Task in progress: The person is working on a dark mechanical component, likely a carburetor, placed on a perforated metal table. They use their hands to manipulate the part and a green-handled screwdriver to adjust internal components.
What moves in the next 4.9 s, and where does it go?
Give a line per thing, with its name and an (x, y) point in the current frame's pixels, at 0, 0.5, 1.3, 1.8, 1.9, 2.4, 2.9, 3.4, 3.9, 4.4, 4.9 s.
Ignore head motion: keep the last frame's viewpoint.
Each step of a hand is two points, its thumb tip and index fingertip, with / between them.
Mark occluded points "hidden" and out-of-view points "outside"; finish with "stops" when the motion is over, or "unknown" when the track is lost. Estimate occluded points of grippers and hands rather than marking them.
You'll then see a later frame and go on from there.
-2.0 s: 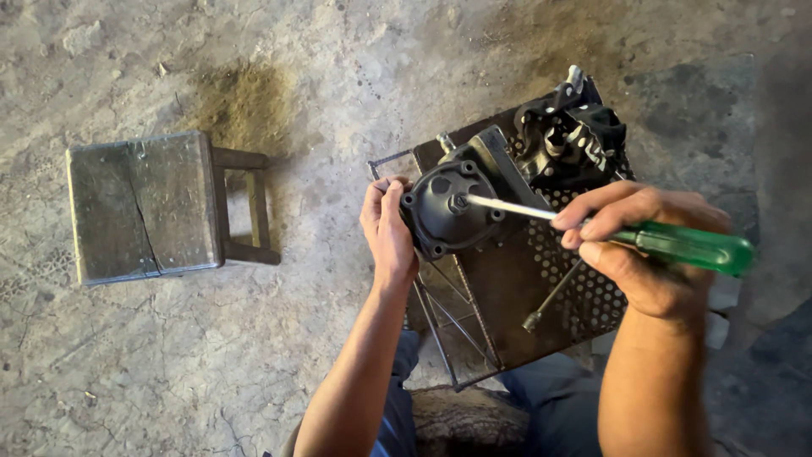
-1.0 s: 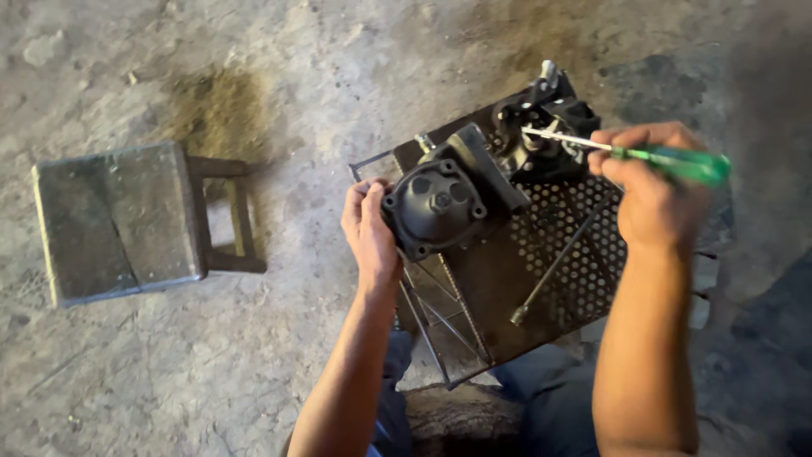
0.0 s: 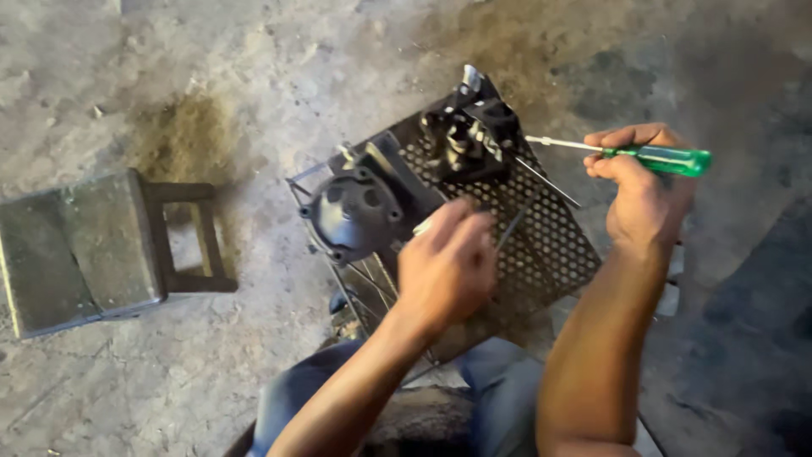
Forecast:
green-handled screwdriver: (619, 152) (637, 152) (680, 135) (671, 137) (672, 134) (666, 134) (657, 141) (670, 159) (719, 150) (633, 147) (524, 169)
black polka-dot cloth: (472, 129) (503, 111) (335, 199) (337, 187) (343, 184) (344, 192) (361, 199) (490, 165) (521, 128) (466, 137) (466, 137)
left hand: (480, 241)/(485, 224) (476, 120)/(477, 101) (363, 212)/(341, 172) (350, 201)/(329, 191) (338, 195)/(325, 180) (348, 209)/(339, 174) (382, 202)/(348, 168) (539, 151)/(518, 139) (528, 168)/(541, 101) (350, 222)/(349, 177) (373, 227)/(349, 189)
right hand: (607, 162)/(616, 140) (630, 160)/(646, 141) (694, 153)/(702, 154) (681, 156)/(692, 155) (678, 152)/(688, 152) (674, 152)/(686, 151) (673, 158)/(685, 147) (700, 185)/(713, 174) (735, 168)/(749, 159) (653, 160)/(675, 144) (514, 182)/(518, 170)

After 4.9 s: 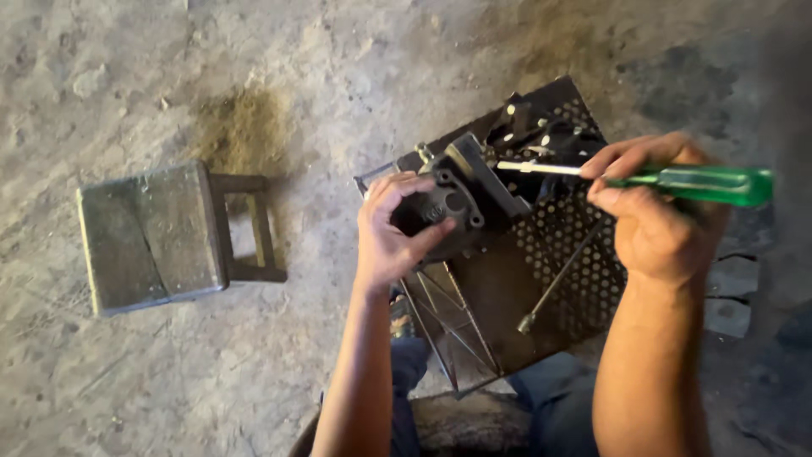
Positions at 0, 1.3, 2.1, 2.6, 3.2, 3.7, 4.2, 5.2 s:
green-handled screwdriver: (632, 178) (592, 168) (631, 147) (573, 181) (562, 184) (563, 179) (582, 151) (693, 154)
right hand: (617, 190)/(627, 178) (587, 152)/(589, 142) (633, 141)/(630, 128) (542, 186)/(564, 160) (525, 185)/(549, 168) (540, 186)/(558, 169) (607, 158)/(614, 131) (681, 167)/(702, 156)

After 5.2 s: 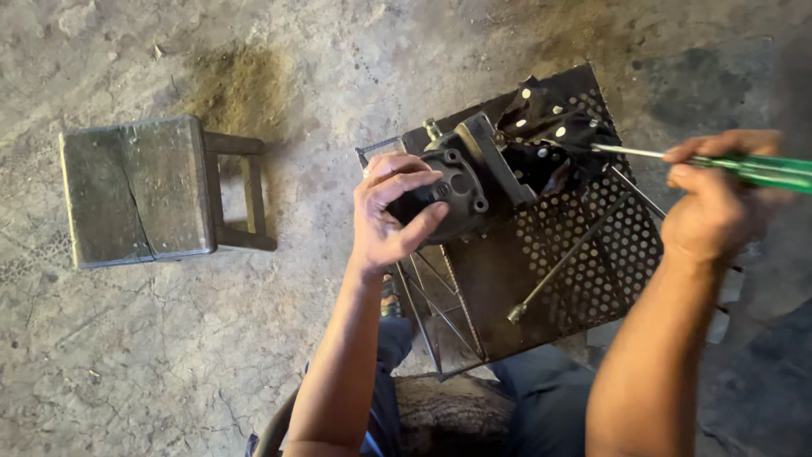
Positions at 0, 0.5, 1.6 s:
green-handled screwdriver: (704, 161) (638, 179) (696, 149)
right hand: (690, 173)/(713, 164) (614, 188)/(635, 176) (669, 149)/(690, 139)

